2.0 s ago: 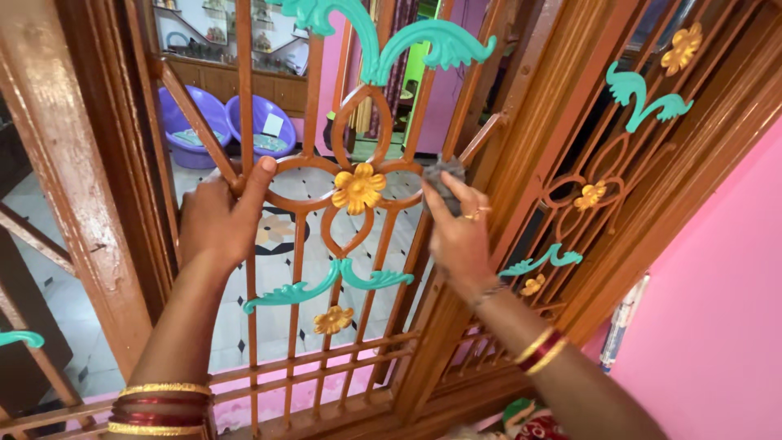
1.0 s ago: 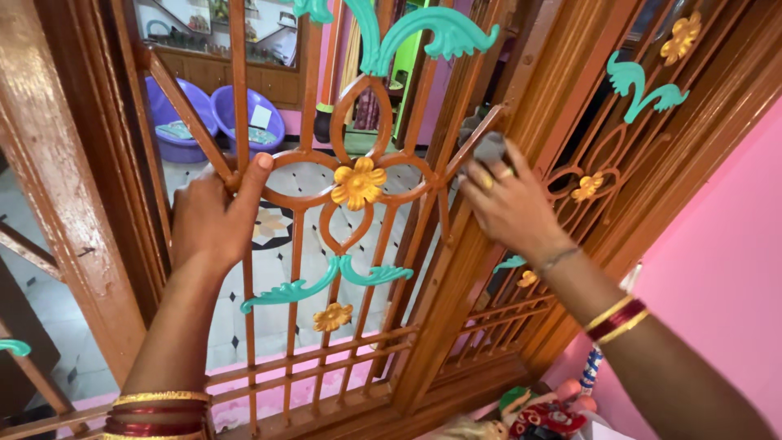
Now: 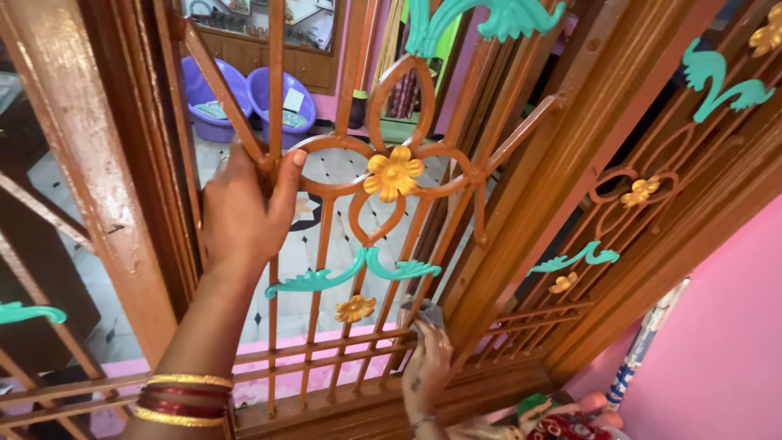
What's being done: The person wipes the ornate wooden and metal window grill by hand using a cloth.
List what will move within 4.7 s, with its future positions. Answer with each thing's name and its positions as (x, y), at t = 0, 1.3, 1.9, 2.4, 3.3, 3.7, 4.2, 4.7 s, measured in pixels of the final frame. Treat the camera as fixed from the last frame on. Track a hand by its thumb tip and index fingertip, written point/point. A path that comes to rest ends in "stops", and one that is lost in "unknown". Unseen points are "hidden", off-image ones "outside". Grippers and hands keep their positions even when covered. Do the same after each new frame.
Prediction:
grey cloth: (424, 314) (405, 336) (309, 371) (302, 378) (417, 330) (384, 276) (394, 268) (412, 290)
wooden window shutter with dark glass: (486, 134) (486, 134) (486, 134) (486, 134) (486, 134) (428, 141) (432, 140) (452, 144)
left hand: (301, 157)/(266, 162) (275, 311)/(307, 305) (271, 312)/(306, 310) (278, 311)/(311, 312) stops
right hand: (415, 346)/(415, 331) (384, 347)/(386, 333) (288, 398)/(285, 379) (283, 399)/(285, 373) (454, 299)/(451, 292) (417, 269)/(416, 268) (401, 262)/(403, 260) (399, 262)/(395, 258)

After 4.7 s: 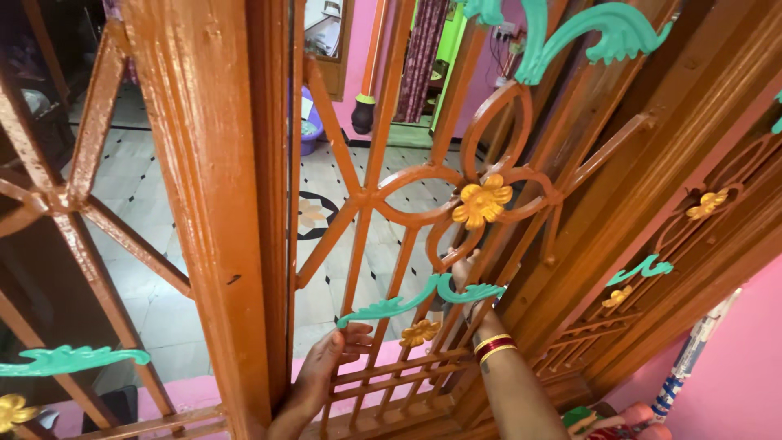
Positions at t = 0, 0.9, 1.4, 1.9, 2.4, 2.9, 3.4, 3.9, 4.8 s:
grey cloth: (457, 306) (456, 334) (479, 191) (385, 198) (398, 193) (429, 103) outside (510, 143) outside
wooden window shutter with dark glass: (532, 165) (595, 194) stops
left hand: (337, 332)/(366, 333) (339, 327)/(368, 329) (332, 335)/(361, 336) (333, 364)/(316, 342) (360, 259)/(337, 206) (485, 59)/(433, 9) (442, 13)/(432, 21) (452, 14)/(489, 64) (449, 31)/(487, 87)
right hand: (444, 277)/(438, 272) (486, 311)/(466, 307) (490, 194)/(538, 150) (398, 237)/(373, 207) (410, 194)/(394, 176) (431, 156)/(468, 82) outside (518, 185)/(490, 164) outside

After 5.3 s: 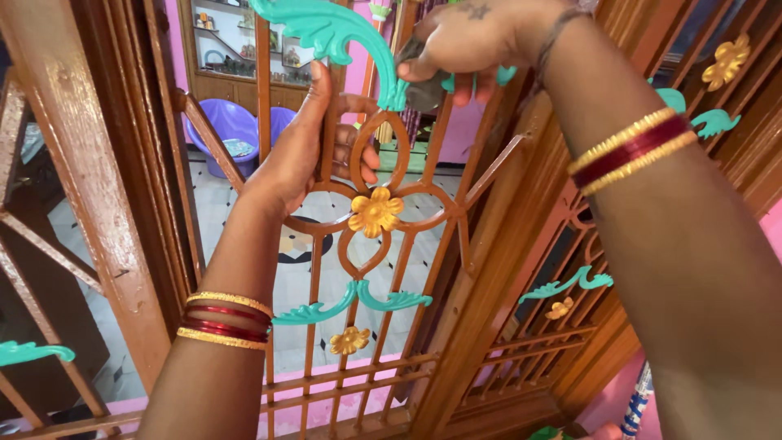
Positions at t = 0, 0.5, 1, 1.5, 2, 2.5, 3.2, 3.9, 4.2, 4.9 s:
grey cloth: (422, 76) (421, 35) (424, 81) (427, 120) (503, 56) (452, 189) (466, 152) (349, 178) (380, 133) outside
left hand: (313, 66)/(380, 111) (304, 63)/(375, 110) (301, 62)/(370, 110) (302, 60)/(371, 109) (302, 66)/(369, 116) (304, 64)/(369, 112) (301, 62)/(369, 108) (307, 68)/(376, 114) (306, 72)/(372, 109) (257, 64)/(354, 83)
right hand: (407, 74)/(427, 79) (428, 52)/(444, 20) outside (441, 159)/(418, 138) (475, 83)/(514, 60) (448, 224)/(456, 192) (477, 174)/(480, 154) (345, 194)/(350, 159) (371, 121)/(392, 103) (314, 59)/outside

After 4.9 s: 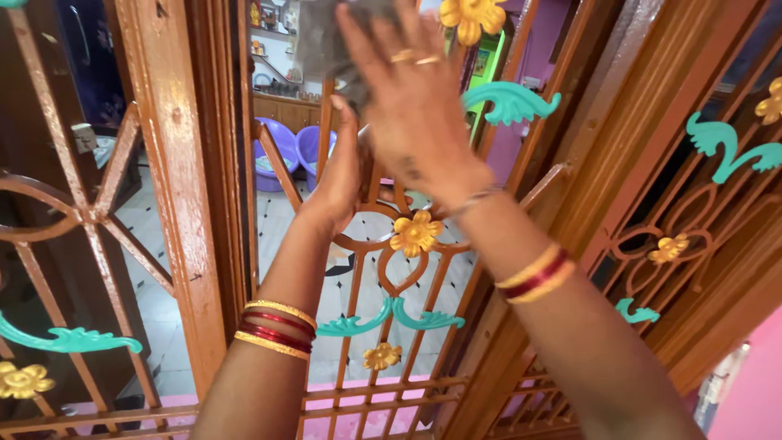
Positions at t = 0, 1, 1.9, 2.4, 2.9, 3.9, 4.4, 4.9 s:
grey cloth: (342, 43) (432, 193) hidden hidden outside hidden hidden (564, 69)
left hand: (329, 97)/(402, 112) (463, 229)/(475, 201) (361, 0)/outside (345, 29)/outside (339, 28)/outside (337, 34)/outside (335, 33)/outside (329, 30)/(330, 7)
right hand: (376, 94)/(355, 1) (441, 239)/(420, 213) outside unknown

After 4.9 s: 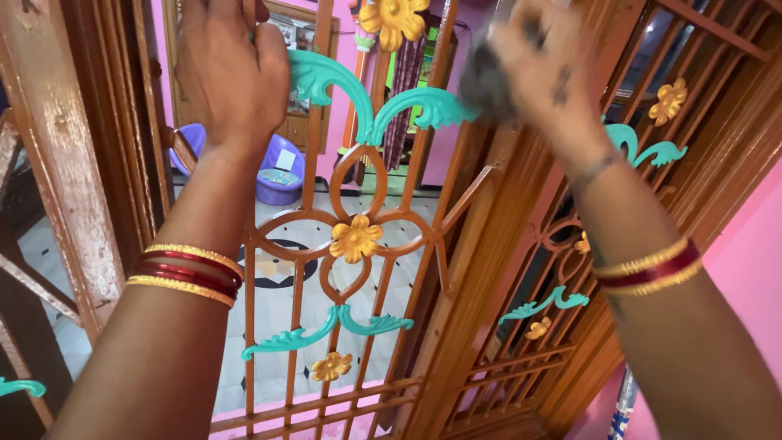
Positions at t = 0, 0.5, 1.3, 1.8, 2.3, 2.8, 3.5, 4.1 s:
grey cloth: (489, 79) (436, 44) (430, 177) (430, 256) (442, 241) (390, 291) (373, 292) (351, 142)
left hand: (251, 41)/(251, 17) (256, 41)/(247, 16) (265, 41)/(260, 40) (264, 21)/(249, 30) (269, 18)/(247, 35) (310, 219)/(285, 176) (286, 238)/(272, 210) (282, 239)/(269, 210)
right hand: (480, 90)/(488, 113) outside/(466, 3) (402, 226)/(411, 209) (396, 290)/(415, 247) (412, 241)/(398, 225) (347, 282)/(378, 247) (366, 316)/(360, 265) (284, 207)/(283, 128)

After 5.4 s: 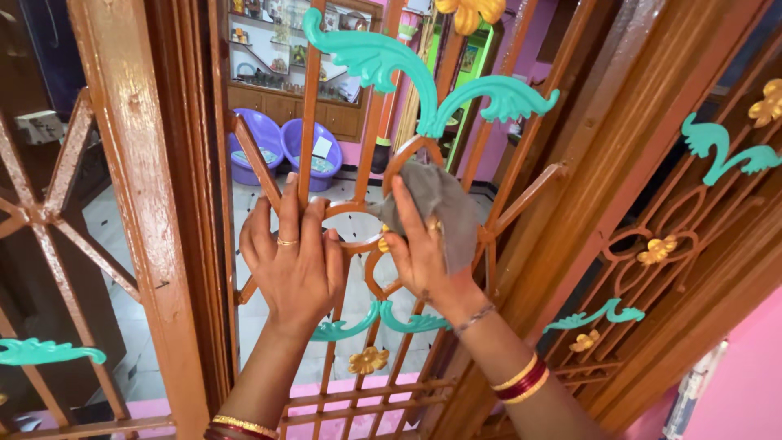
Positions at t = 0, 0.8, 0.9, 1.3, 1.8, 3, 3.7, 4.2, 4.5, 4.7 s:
grey cloth: (437, 210) (437, 206) (446, 229) (399, 293) (371, 329) (380, 391) (361, 275) (337, 302) (297, 291) (317, 197)
left hand: (327, 229)/(318, 197) (327, 231)/(317, 199) (329, 230)/(319, 198) (333, 228)/(322, 196) (337, 228)/(322, 194) (362, 429)/(353, 379) (370, 316)/(341, 283) (344, 345)/(346, 327) (332, 300)/(317, 282) (340, 207)/(296, 159)
right hand: (381, 226)/(390, 171) (441, 199)/(457, 178) (459, 226)/(466, 204) (358, 315)/(372, 276) (332, 362)/(333, 338) (362, 401)/(361, 379) (406, 311)/(418, 274) (362, 288)/(381, 243) (366, 284)/(382, 247) (366, 283)/(384, 249)

